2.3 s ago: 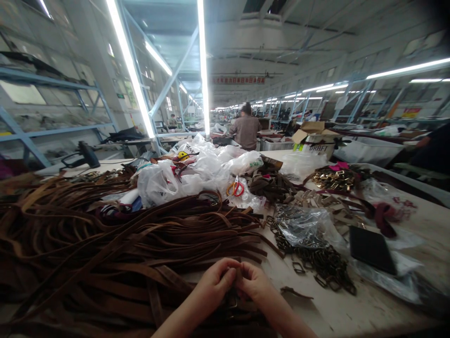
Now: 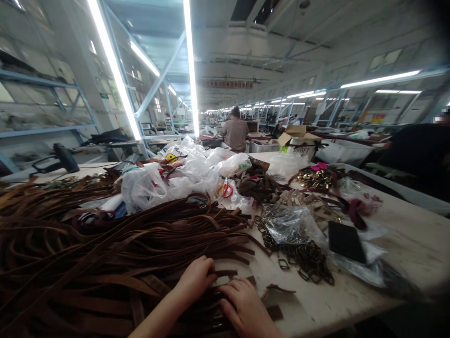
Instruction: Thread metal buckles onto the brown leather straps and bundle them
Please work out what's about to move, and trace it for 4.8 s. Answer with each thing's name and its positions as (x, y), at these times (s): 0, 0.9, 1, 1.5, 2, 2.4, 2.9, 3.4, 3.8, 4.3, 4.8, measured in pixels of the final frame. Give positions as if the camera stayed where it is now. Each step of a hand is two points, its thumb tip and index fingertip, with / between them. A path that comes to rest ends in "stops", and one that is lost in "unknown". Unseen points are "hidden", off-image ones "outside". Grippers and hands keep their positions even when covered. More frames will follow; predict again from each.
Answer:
brown leather strap: (213, 294) (243, 282) (243, 282) (243, 282) hidden hidden hidden hidden hidden hidden hidden
brown leather strap: (221, 273) (230, 274) (230, 276) (226, 267) (217, 258) (221, 271) (220, 267) (215, 269) (211, 270) (217, 278) (207, 289)
metal slider buckle: (283, 264) (283, 261) (283, 261) (261, 259) (233, 260) (230, 267) (220, 268) (216, 271) (212, 271) (220, 275) (220, 289)
left hand: (214, 275)/(214, 274) (224, 279)/(224, 283) (224, 280)/(224, 284) (221, 272)/(220, 277) (215, 263)/(211, 273) (217, 272)/(212, 281) (218, 270)/(220, 263) (211, 269)/(211, 270) (203, 270)/(206, 277) (219, 288)/(221, 278) (198, 291)/(196, 300)
right hand: (224, 301)/(217, 294) (287, 265)/(284, 267) (288, 266)/(282, 264) (261, 253)/(258, 252) (236, 256)/(234, 253) (234, 258)/(232, 257) (218, 264)/(219, 264) (211, 270)/(215, 272) (212, 271)/(218, 272) (224, 273)/(226, 268) (230, 281)/(226, 272)

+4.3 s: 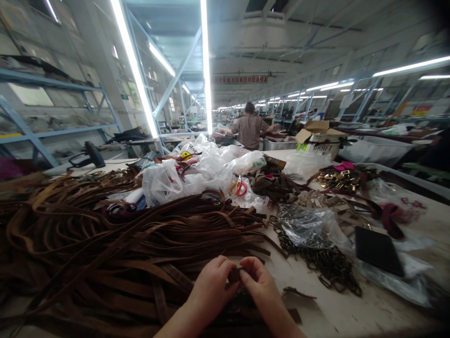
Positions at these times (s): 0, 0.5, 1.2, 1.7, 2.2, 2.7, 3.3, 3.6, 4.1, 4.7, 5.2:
brown leather strap: (234, 273) (224, 283) (235, 277) hidden hidden hidden hidden hidden hidden hidden hidden
metal slider buckle: (238, 271) (237, 284) (244, 275) hidden hidden hidden hidden hidden hidden hidden hidden
brown leather strap: hidden hidden (242, 266) (257, 277) (241, 257) (239, 259) (240, 267) (237, 264) (244, 273) (234, 267) (230, 267)
metal slider buckle: hidden hidden hidden (300, 252) (245, 271) (249, 271) (254, 267) (251, 265) (243, 272) (236, 270) (235, 267)
left hand: (236, 283)/(238, 274) (215, 284)/(213, 292) (228, 269)/(235, 267) (249, 283)/(253, 277) (238, 261)/(236, 267) (237, 264)/(235, 267) (235, 269)/(231, 276) (235, 269)/(230, 275) (239, 273)/(244, 270) (230, 263)/(229, 267) (233, 273)/(235, 264)
right hand: (241, 270)/(243, 265) (247, 278)/(242, 269) (300, 259)/(296, 257) (301, 253)/(299, 255) (251, 278)/(248, 280) (249, 277)/(251, 279) (256, 264)/(256, 264) (255, 263)/(254, 259) (236, 271)/(242, 271) (233, 265)/(239, 269) (236, 266)/(238, 268)

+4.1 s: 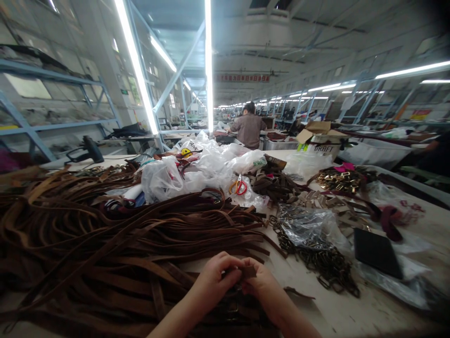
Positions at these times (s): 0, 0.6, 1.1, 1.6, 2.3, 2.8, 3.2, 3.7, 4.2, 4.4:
brown leather strap: (245, 272) (235, 266) (230, 266) (230, 278) (261, 279) stops
metal slider buckle: (243, 271) (236, 269) (235, 266) (244, 277) stops
brown leather strap: hidden hidden hidden (231, 253) (236, 258) (262, 257) (263, 265) (259, 256) (253, 254) (242, 246)
metal slider buckle: hidden hidden hidden hidden hidden hidden (307, 254) (279, 261) (254, 266) (258, 257)
left hand: (239, 273)/(244, 270) (231, 263)/(229, 266) (233, 272)/(235, 264) (224, 277)/(222, 274) (221, 258)/(223, 259) (254, 259)/(254, 263) (256, 265)/(253, 270) (252, 260)/(248, 264) (250, 259)/(246, 268) (238, 254)/(238, 257)
right hand: (237, 271)/(242, 270) (233, 264)/(239, 268) (236, 265)/(238, 268) (267, 275)/(263, 272) (262, 268)/(257, 261) (294, 255)/(292, 259) (307, 258)/(310, 253) (282, 256)/(280, 256) (257, 263)/(253, 257) (263, 257)/(261, 252)

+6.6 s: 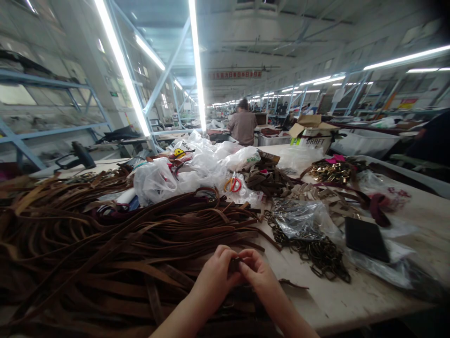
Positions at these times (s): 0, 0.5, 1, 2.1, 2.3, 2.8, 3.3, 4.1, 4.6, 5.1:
brown leather strap: (234, 265) (226, 272) (227, 275) (227, 275) (227, 275) (227, 275) (227, 275) (227, 275) hidden hidden
metal slider buckle: (238, 264) (241, 272) hidden (241, 275) (241, 275) (241, 275) (241, 275) (241, 275) hidden hidden
brown leather strap: hidden hidden (220, 257) (234, 274) (237, 275) (231, 248) (232, 249) (229, 244) (235, 266) (230, 262)
metal slider buckle: hidden hidden hidden (292, 245) (270, 254) (247, 255) (238, 258) (241, 255) (243, 265) (232, 262)
left hand: (236, 272)/(238, 263) (216, 269)/(215, 273) (203, 256)/(206, 258) (224, 275)/(229, 259) (228, 276)/(232, 270) (228, 251)/(224, 261) (229, 253)/(228, 260) (227, 250)/(226, 257) (234, 264)/(228, 274) (230, 262)/(234, 263)
right hand: (240, 262)/(240, 260) (259, 261)/(254, 255) (239, 273)/(236, 273) (294, 246)/(296, 248) (271, 253)/(274, 255) (252, 255)/(252, 254) (241, 263)/(242, 260) (246, 254)/(245, 250) (244, 257)/(243, 256) (229, 256)/(232, 260)

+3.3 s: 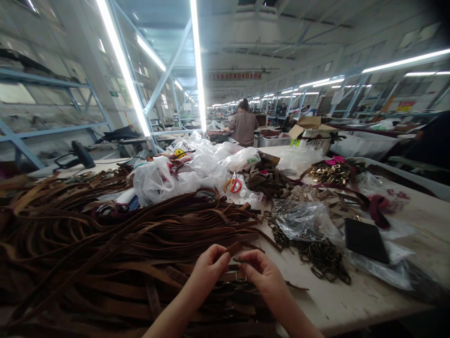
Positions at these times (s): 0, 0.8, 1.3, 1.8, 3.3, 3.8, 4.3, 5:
brown leather strap: (233, 250) (229, 245) (236, 267) (231, 263) (233, 272) (217, 272) (228, 267) (228, 267)
metal slider buckle: (238, 259) (242, 256) (243, 266) (232, 263) (240, 273) (230, 272) hidden hidden
brown leather strap: hidden hidden hidden hidden hidden hidden (232, 249) (256, 254)
left hand: (230, 254)/(228, 261) (227, 251)/(226, 258) (235, 265)/(228, 275) (231, 263)/(234, 264) (225, 279)/(225, 273) (207, 268)/(207, 276) (216, 256)/(220, 257) (243, 260)/(244, 261)
right hand: (241, 264)/(242, 262) (247, 255)/(245, 251) (244, 258)/(244, 257) (229, 257)/(232, 261) (258, 265)/(259, 260) (232, 278)/(227, 274) (236, 281)/(230, 276) (289, 246)/(288, 246)

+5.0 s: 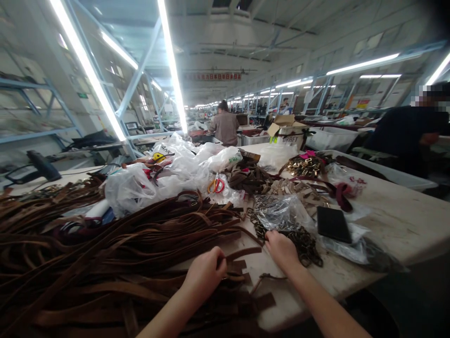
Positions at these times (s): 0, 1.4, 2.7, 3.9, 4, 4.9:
brown leather strap: (235, 254) (224, 250) (239, 283) (222, 258) (222, 258) (231, 271)
metal slider buckle: (267, 238) (231, 260) (236, 282) (222, 265) (223, 265) (243, 268)
left hand: (222, 262)/(224, 263) (233, 260)/(229, 269) (228, 284)/(228, 296) (213, 257)/(213, 259) (212, 256)/(213, 260) (224, 280)/(223, 281)
right hand: (268, 241)/(267, 241) (236, 274)/(230, 273) (241, 277)/(237, 277) (226, 259)/(230, 262) (226, 259)/(229, 262) (252, 261)/(255, 257)

